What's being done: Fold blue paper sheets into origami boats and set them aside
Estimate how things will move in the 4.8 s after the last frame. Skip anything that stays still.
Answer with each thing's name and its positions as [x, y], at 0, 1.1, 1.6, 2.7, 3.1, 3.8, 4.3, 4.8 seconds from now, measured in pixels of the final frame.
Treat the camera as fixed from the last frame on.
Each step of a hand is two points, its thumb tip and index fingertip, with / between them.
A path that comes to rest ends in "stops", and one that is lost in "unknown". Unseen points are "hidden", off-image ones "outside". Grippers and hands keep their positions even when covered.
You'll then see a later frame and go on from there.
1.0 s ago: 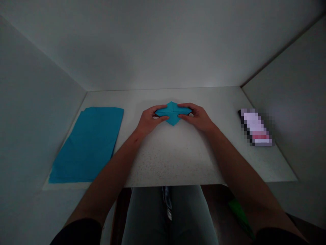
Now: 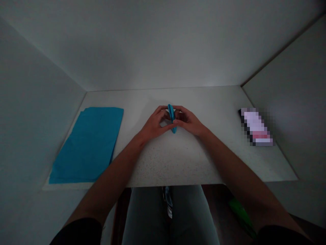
blue origami paper boat: [172, 117] [169, 113] [172, 113] [168, 102] [165, 108] [169, 108] [168, 110] [170, 107]
left hand: [176, 125]/[172, 119] [164, 114]/[168, 106] [170, 117]/[164, 104] [146, 99]/[146, 103] [167, 111]/[162, 106] [150, 99]/[157, 106] [170, 113]/[165, 112] [156, 100]/[155, 109]
right hand: [172, 123]/[169, 109] [177, 114]/[173, 107] [180, 110]/[177, 111] [188, 102]/[190, 102] [180, 111]/[183, 107] [177, 112]/[180, 113] [176, 114]/[180, 113] [179, 110]/[181, 112]

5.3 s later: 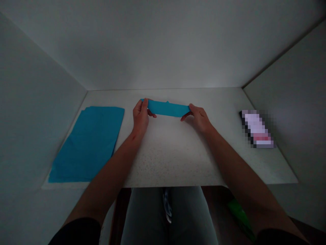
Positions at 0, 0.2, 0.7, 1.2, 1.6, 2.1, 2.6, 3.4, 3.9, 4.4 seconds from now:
blue origami paper boat: [168, 109] [166, 108] [165, 109] [167, 107] [190, 98] [213, 89] stops
blue paper sheet: [92, 142] [92, 142] [92, 142] [92, 142] [92, 142] [92, 142] [92, 142] [96, 142] [155, 120] [183, 123]
left hand: [147, 96]/[150, 104] [143, 95]/[149, 102] [143, 96]/[150, 103] [150, 98]/[153, 103] [149, 97]/[151, 102] [152, 100]/[154, 105] [107, 129]/[103, 125] [84, 171]/[94, 157] [168, 145]/[172, 139] [182, 127]/[189, 125]
right hand: [190, 102]/[183, 119] [187, 104]/[181, 115] [179, 115]/[177, 113] [182, 112]/[181, 112] [207, 95]/[204, 97] [215, 98]/[217, 94] [202, 102]/[200, 102] [200, 101]/[198, 101] stops

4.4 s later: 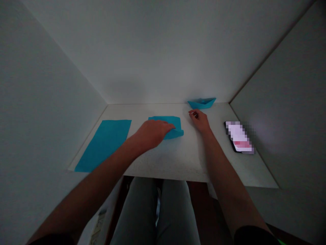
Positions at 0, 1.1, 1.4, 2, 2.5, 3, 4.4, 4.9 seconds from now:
blue paper sheet: [169, 127] [166, 123] [169, 124] [164, 117] [160, 118] [156, 116] [171, 126] [173, 126]
left hand: [168, 129]/[175, 129] [159, 123]/[153, 117] [160, 121]/[153, 112] [147, 109]/[147, 113] [144, 107]/[144, 112] [169, 130]/[169, 125] [163, 130]/[157, 115] [165, 131]/[168, 125]
right hand: [189, 113]/[189, 113] [176, 122]/[181, 120] [180, 116]/[187, 116] [188, 112]/[185, 107] [172, 118]/[173, 112] [176, 113]/[176, 113] [177, 122]/[187, 115] [176, 125]/[185, 116]

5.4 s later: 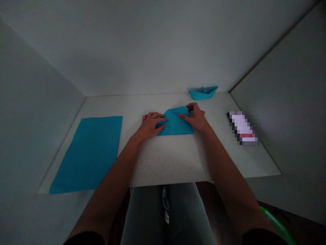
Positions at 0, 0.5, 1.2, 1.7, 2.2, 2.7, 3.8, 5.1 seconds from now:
blue paper sheet: [174, 122] [170, 124] [171, 124] [170, 125] [170, 125] [171, 121] [171, 124] [172, 128]
left hand: [164, 125]/[168, 120] [164, 126]/[167, 120] [163, 129]/[167, 123] [160, 124]/[157, 116] [163, 129]/[157, 120] [163, 125]/[160, 115] [156, 121]/[153, 114] [162, 131]/[159, 119]
right hand: [178, 114]/[185, 106] [174, 121]/[172, 118] [177, 130]/[173, 123] [179, 124]/[182, 117] [179, 121]/[181, 120] [182, 116]/[182, 110] [178, 124]/[178, 120] [176, 129]/[174, 114]

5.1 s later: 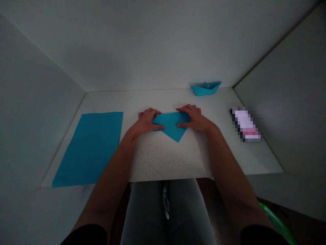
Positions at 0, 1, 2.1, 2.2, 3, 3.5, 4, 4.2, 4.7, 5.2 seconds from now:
blue paper sheet: [173, 125] [173, 121] [174, 119] [174, 120] [171, 114] [165, 111] [165, 111] [168, 109] [171, 113] [173, 100]
left hand: [163, 127]/[160, 115] [156, 119]/[158, 109] [159, 121]/[156, 116] [160, 121]/[154, 119] [156, 110]/[151, 109] [150, 106]/[145, 102] [150, 106]/[147, 103] [153, 107]/[150, 104] [154, 106]/[155, 104] [155, 107]/[153, 109]
right hand: [177, 125]/[175, 110] [180, 117]/[181, 113] [181, 115]/[184, 108] [183, 115]/[187, 108] [185, 112]/[186, 102] [185, 114]/[182, 112] [183, 116]/[181, 113] [184, 111]/[185, 108] [189, 106]/[187, 104] [188, 105]/[190, 106]

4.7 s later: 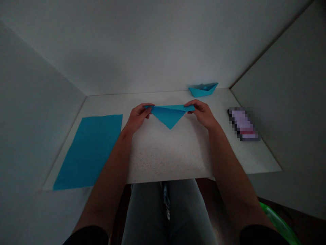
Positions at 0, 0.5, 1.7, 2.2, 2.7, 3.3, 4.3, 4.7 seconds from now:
blue paper sheet: [170, 114] [171, 102] [166, 110] [167, 110] [165, 104] [163, 116] [167, 121] [167, 119]
left hand: [152, 108]/[154, 106] [153, 109]/[151, 111] [154, 112]/[152, 111] [154, 112]/[151, 113] [153, 108]/[148, 112] [159, 119]/[153, 118] [158, 118]/[160, 112] [159, 117]/[159, 112]
right hand: [187, 108]/[184, 105] [186, 106]/[187, 107] [225, 113]/[227, 110] [228, 119]/[235, 117] [172, 108]/[178, 99] [170, 119]/[163, 112] [174, 116]/[177, 113] [174, 117]/[178, 117]

